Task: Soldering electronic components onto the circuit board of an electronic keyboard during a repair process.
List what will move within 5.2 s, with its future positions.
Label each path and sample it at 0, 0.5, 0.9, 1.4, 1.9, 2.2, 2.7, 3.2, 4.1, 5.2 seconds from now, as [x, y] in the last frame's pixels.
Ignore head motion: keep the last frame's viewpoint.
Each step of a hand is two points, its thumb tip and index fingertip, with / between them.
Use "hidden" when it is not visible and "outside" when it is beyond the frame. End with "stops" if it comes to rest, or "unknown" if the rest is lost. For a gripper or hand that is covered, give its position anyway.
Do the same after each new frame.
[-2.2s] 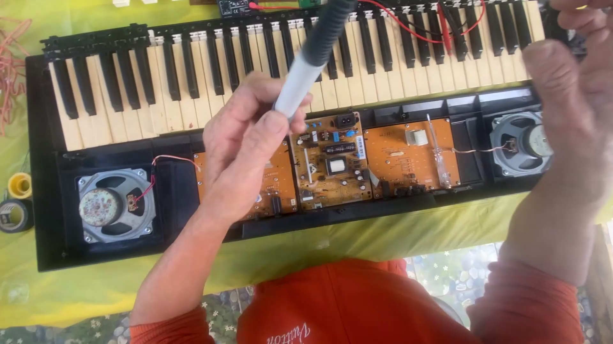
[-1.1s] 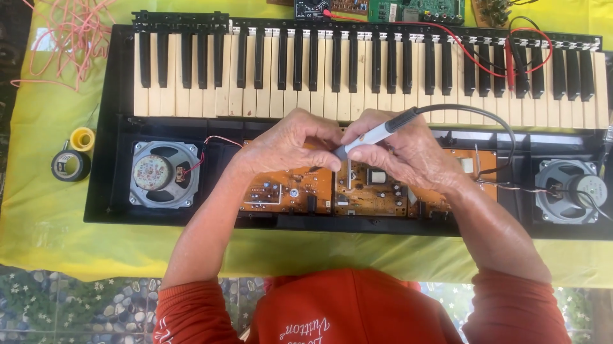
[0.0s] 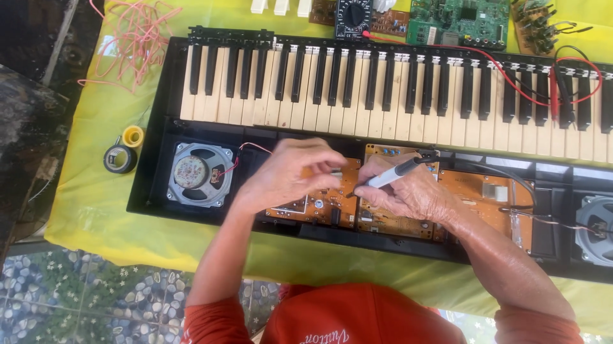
yellow solder wire spool: [133, 137] [133, 137] [134, 135] [115, 130] [262, 172] [289, 203] [297, 203] [305, 207] [315, 197] [313, 198]
left hand: [343, 183]/[350, 164] [123, 158]/[117, 130] [139, 146]/[136, 121] [126, 132]/[109, 114] [271, 184]/[258, 159] [296, 214]/[290, 195] [303, 210]/[299, 194] [309, 217]/[306, 203] [318, 207]/[313, 190] [318, 208]/[310, 188]
right hand: [356, 193]/[356, 183] [352, 192]/[360, 185] [353, 192]/[360, 184] [352, 193]/[364, 185] [353, 198]/[357, 186] [360, 186]/[362, 177] [358, 179]/[361, 174] [358, 182]/[363, 177] stops

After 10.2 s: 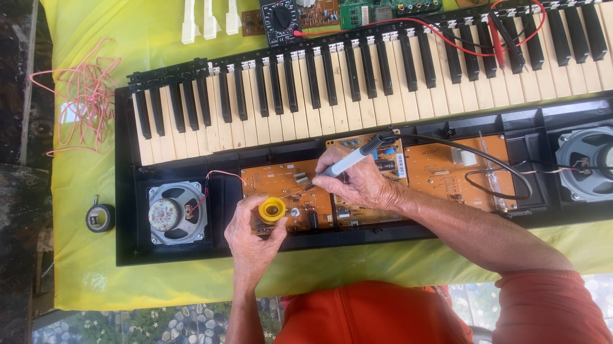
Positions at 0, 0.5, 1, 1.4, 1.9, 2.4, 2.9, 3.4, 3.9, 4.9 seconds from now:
right hand: [313, 176]/[315, 169] [316, 179]/[319, 172] [315, 180]/[320, 173] [317, 178]/[322, 172] [317, 177]/[324, 170] [317, 178]/[324, 171] [317, 178]/[323, 173] [318, 177]/[324, 172] [318, 176]/[324, 171] [320, 171]/[327, 167]

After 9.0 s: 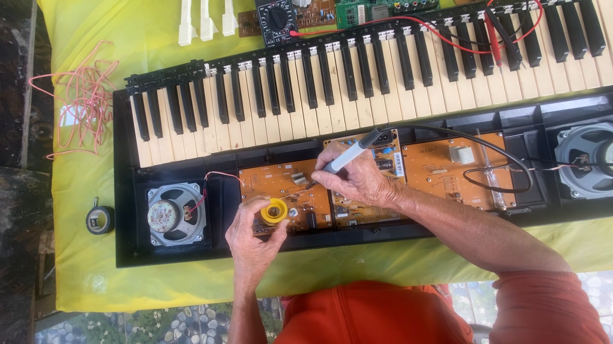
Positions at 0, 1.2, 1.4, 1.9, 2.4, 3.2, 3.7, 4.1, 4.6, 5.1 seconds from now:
grey and white soldering iron: [346, 157] [344, 160] [343, 161] [342, 162] [341, 162] [347, 157] [337, 189] [342, 166] [351, 142] [337, 142]
yellow solder wire spool: [273, 211] [270, 213] [271, 214] [269, 214] [269, 214] [276, 218] [278, 217] stops
right hand: [314, 172]/[319, 170] [314, 176]/[318, 171] [312, 179]/[316, 174] [310, 180]/[315, 174] [309, 182]/[314, 173] [317, 173]/[322, 171] [308, 192]/[320, 193] [313, 177]/[321, 177] [325, 159]/[332, 165] [318, 165]/[325, 166]

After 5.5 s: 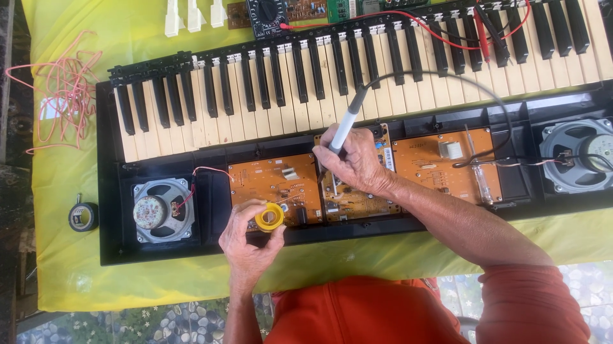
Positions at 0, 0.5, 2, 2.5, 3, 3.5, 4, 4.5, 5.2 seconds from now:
grey and white soldering iron: [344, 130] [333, 128] [339, 128] [337, 135] [335, 136] [333, 138] stops
left hand: [282, 223]/[263, 208] [282, 223]/[262, 208] [279, 221]/[265, 207] [287, 225]/[274, 211] stops
right hand: [318, 145]/[325, 152] [313, 150]/[321, 156] [310, 151]/[314, 156] [305, 158]/[309, 162] [302, 155]/[305, 158] [300, 158]/[305, 160] [301, 157]/[305, 158] [301, 159]/[304, 159] [300, 165]/[302, 162]

